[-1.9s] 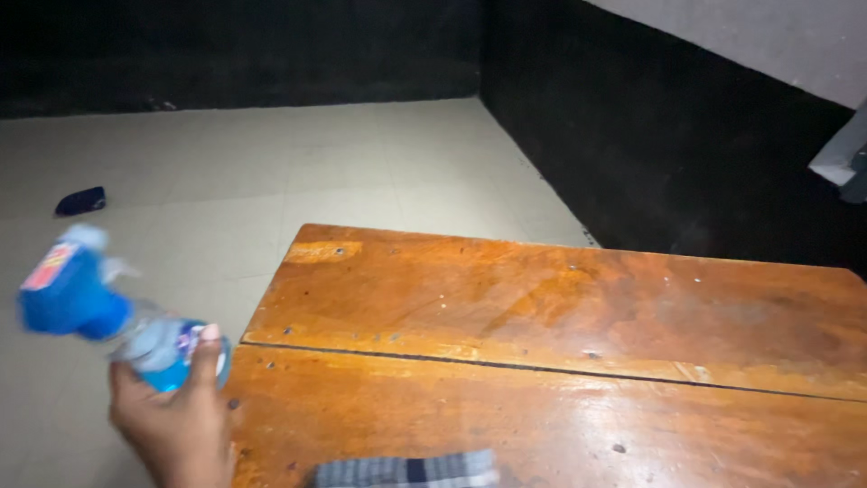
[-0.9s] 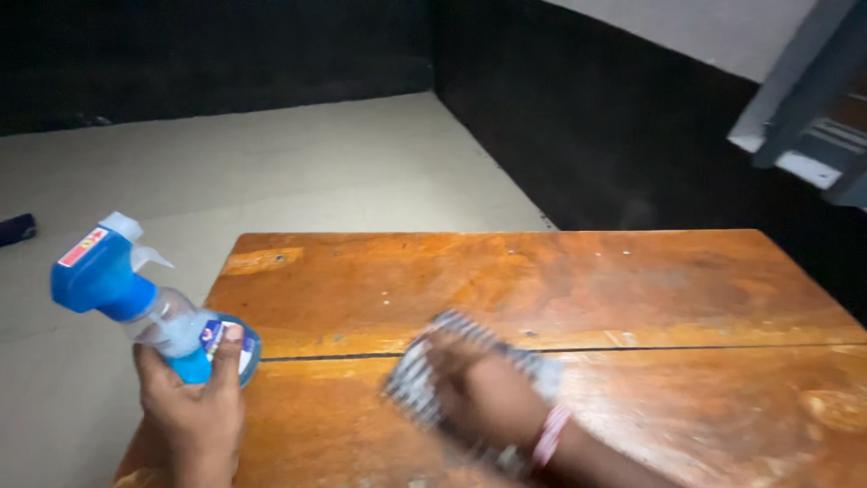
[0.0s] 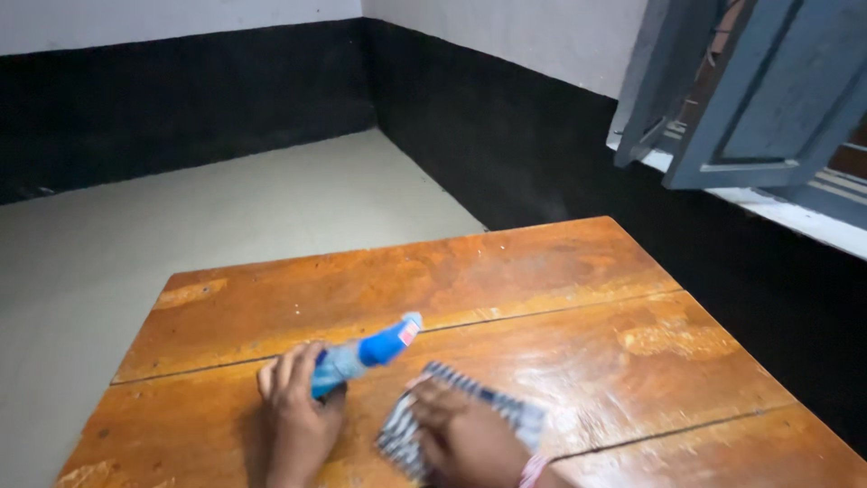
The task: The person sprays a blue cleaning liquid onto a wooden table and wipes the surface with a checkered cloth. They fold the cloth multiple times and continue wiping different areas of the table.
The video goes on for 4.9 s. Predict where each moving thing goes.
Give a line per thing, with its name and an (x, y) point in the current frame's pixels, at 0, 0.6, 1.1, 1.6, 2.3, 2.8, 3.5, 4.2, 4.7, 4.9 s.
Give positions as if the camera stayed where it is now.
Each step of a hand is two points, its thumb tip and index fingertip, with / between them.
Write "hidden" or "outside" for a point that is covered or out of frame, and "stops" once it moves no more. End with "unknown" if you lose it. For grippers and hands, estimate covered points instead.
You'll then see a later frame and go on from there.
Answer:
blue spray bottle: (349, 361) (344, 371) (361, 365) (373, 394) (367, 391) (379, 396) (425, 392) (523, 361) (395, 358) (367, 351)
checkered cloth: (458, 423) (649, 386) (639, 374) (635, 374) (630, 366) (628, 371) (631, 368) (715, 393) stops
left hand: (335, 382)/(317, 346) (332, 392)/(318, 355) (343, 387)/(326, 348) (353, 410)/(339, 349) (390, 389)/(401, 358) (429, 419)/(430, 361) (471, 399)/(468, 370) (575, 363)/(566, 339) (443, 340)/(427, 333) (403, 329)/(386, 324)
right hand: (428, 437)/(419, 406) (609, 358)/(612, 339) (592, 340)/(602, 328) (589, 339)/(602, 327) (585, 335)/(596, 325) (581, 340)/(592, 328) (590, 339)/(597, 324) (668, 364)/(670, 346) stops

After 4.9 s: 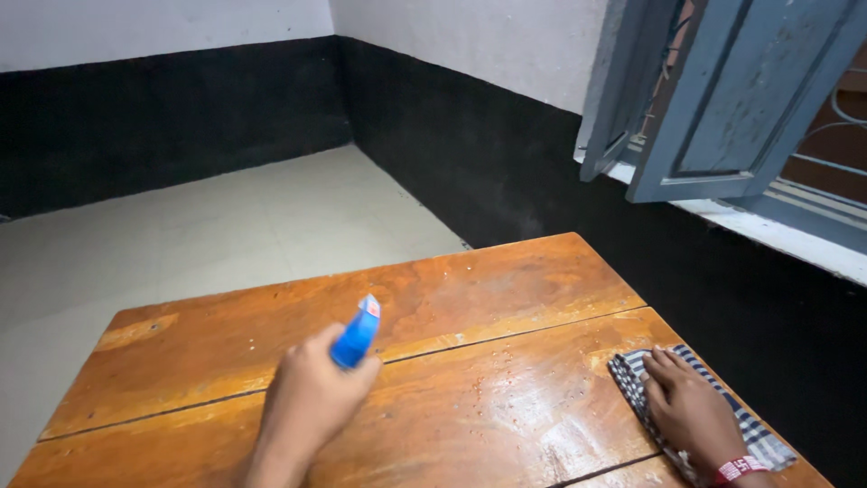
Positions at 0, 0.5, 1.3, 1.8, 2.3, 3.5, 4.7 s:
blue spray bottle: (329, 380) (204, 397) (186, 400) (137, 382) (126, 383) (176, 352) (189, 351)
checkered cloth: (695, 409) (636, 407) (535, 349) (648, 368) (357, 480) (599, 288) (493, 317)
left hand: (369, 354)/(350, 349) (219, 355)/(204, 342) (242, 399)/(202, 392) (189, 387)/(145, 390) (182, 391)/(157, 396) (222, 364)/(202, 373) (233, 361)/(217, 368)
right hand: (643, 377)/(646, 360) (598, 381)/(598, 387) (506, 326)/(499, 306) (595, 341)/(609, 317) (319, 468)/(302, 439) (560, 280)/(569, 263) (515, 236)/(522, 224)

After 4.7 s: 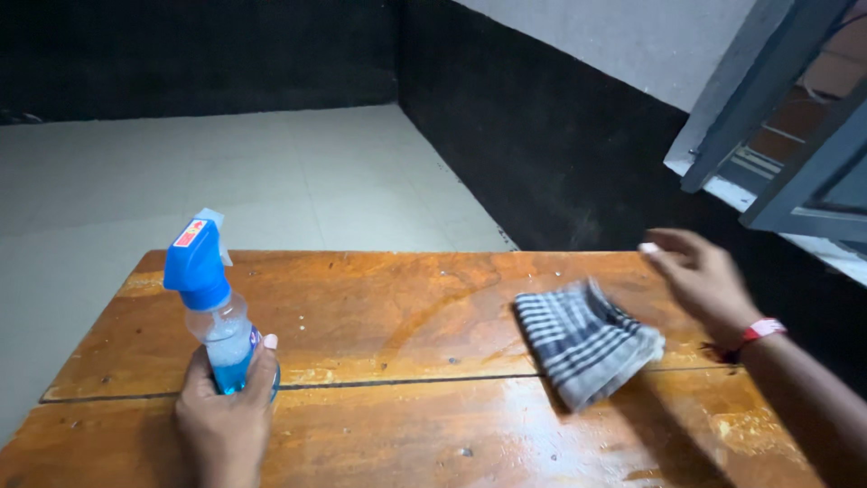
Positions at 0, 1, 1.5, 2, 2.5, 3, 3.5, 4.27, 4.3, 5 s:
blue spray bottle: (219, 320) (206, 330) (212, 325) (209, 323) (212, 316) (215, 313) (213, 316) (225, 315) (225, 314) (287, 355)
checkered cloth: (585, 342) (446, 338) (588, 366) (620, 307) (578, 357) (591, 306) (436, 359) (687, 313) (681, 313) (554, 453)
left hand: (271, 341)/(250, 344) (264, 352)/(239, 345) (266, 348)/(241, 343) (267, 347)/(242, 343) (268, 342)/(243, 344) (272, 341)/(249, 339) (269, 346)/(246, 345) (278, 342)/(254, 344) (277, 341)/(254, 344) (332, 406)/(308, 389)
right hand: (642, 247)/(645, 232) (392, 321)/(394, 284) (541, 344)/(533, 304) (575, 278)/(579, 253) (540, 336)/(528, 327) (553, 272)/(551, 249) (381, 345)/(380, 300) (646, 285)/(663, 266) (638, 286)/(655, 266) (483, 428)/(492, 365)

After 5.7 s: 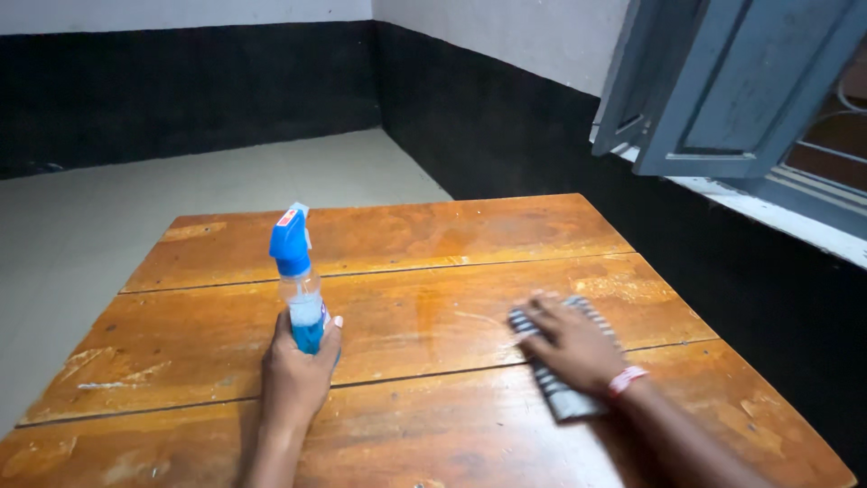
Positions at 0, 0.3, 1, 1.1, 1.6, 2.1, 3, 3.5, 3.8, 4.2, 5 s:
blue spray bottle: (299, 285) (301, 286) (294, 292) (293, 292) (283, 291) (278, 291) (286, 288) (288, 295) stops
checkered cloth: (569, 355) (662, 347) (544, 377) (616, 350) (551, 380) (552, 391) (454, 417) (539, 401) (540, 416) (556, 349) (483, 388)
left hand: (335, 322)/(313, 316) (336, 328)/(310, 319) (336, 335)/(297, 322) (334, 334)/(292, 317) (325, 336)/(269, 311) (320, 337)/(282, 329) (324, 334)/(291, 324) (325, 335)/(253, 314) (355, 352)/(327, 327) (373, 358)/(362, 335) (442, 388)/(424, 371)
right hand: (520, 339)/(526, 301) (607, 314)/(629, 300) (506, 381)/(503, 348) (581, 343)/(584, 329) (504, 384)/(515, 352) (547, 417)/(539, 379) (450, 466)/(440, 404) (501, 418)/(501, 368) (569, 373)/(580, 357) (576, 314)/(578, 307) (497, 427)/(492, 414)

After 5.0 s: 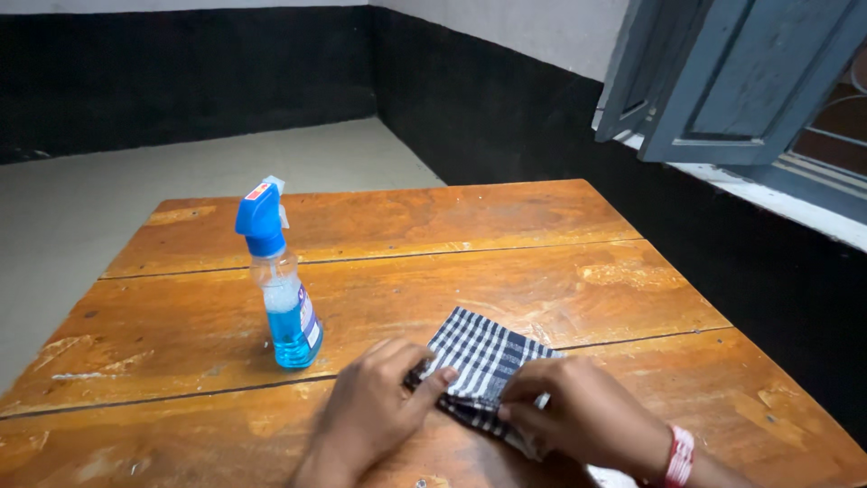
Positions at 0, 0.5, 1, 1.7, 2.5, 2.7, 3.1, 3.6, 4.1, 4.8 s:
checkered cloth: (490, 373) (504, 377) (542, 316) (495, 311) (488, 290) (490, 297) (466, 332) (486, 324) (508, 283) (505, 303)
left hand: (447, 371)/(427, 354) (411, 333)/(413, 311) (519, 340)/(487, 294) (456, 359)/(439, 337) (428, 292)/(420, 289) (414, 279)/(409, 279) (414, 296)/(402, 273) (404, 276)/(397, 264) (400, 225)/(402, 211) (495, 313)/(470, 275)
right hand: (506, 413)/(501, 400) (557, 316)/(552, 332) (584, 253)/(583, 252) (574, 298)/(572, 302) (533, 333)/(530, 324) (537, 328)/(538, 318) (483, 350)/(490, 349) (476, 268)/(477, 259) (598, 214)/(599, 207) (550, 309)/(545, 272)

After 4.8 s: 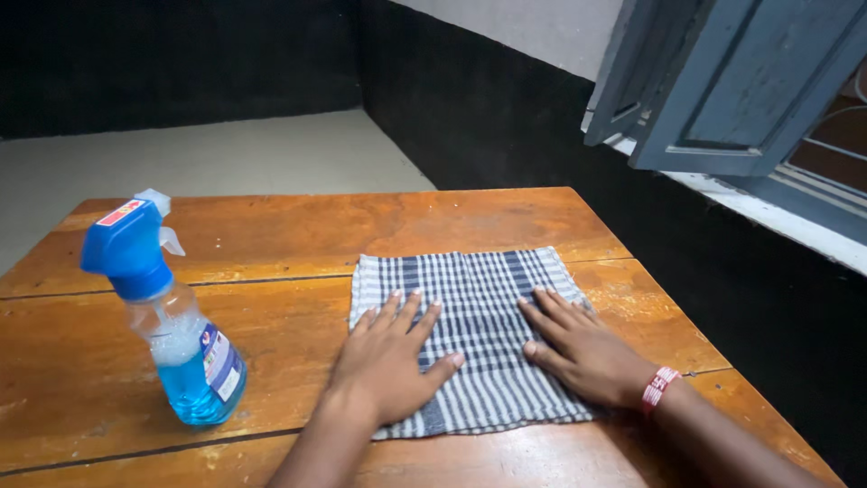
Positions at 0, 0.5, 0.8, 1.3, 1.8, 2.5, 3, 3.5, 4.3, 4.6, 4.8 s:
checkered cloth: (474, 342) (476, 348) (476, 348) (488, 340) (483, 340) (464, 309) (519, 314) (556, 145) (523, 341) (443, 354) (449, 359)
left hand: (461, 356)/(435, 305) (378, 313)/(370, 304) (367, 303)/(361, 302) (403, 311)/(387, 339) (415, 330)/(419, 340) (301, 281)/(311, 297) (290, 283)/(293, 284) (279, 112)/(288, 115) (456, 362)/(412, 317) (440, 448)/(354, 389) (442, 365)/(380, 333)
right hand: (527, 346)/(522, 299) (417, 430)/(420, 404) (380, 441)/(367, 427) (456, 334)/(441, 325) (439, 350)/(428, 336) (594, 250)/(588, 246) (726, 242)/(726, 242) outside/(849, 179) (551, 342)/(577, 311) (494, 349)/(495, 300) (520, 333)/(515, 292)

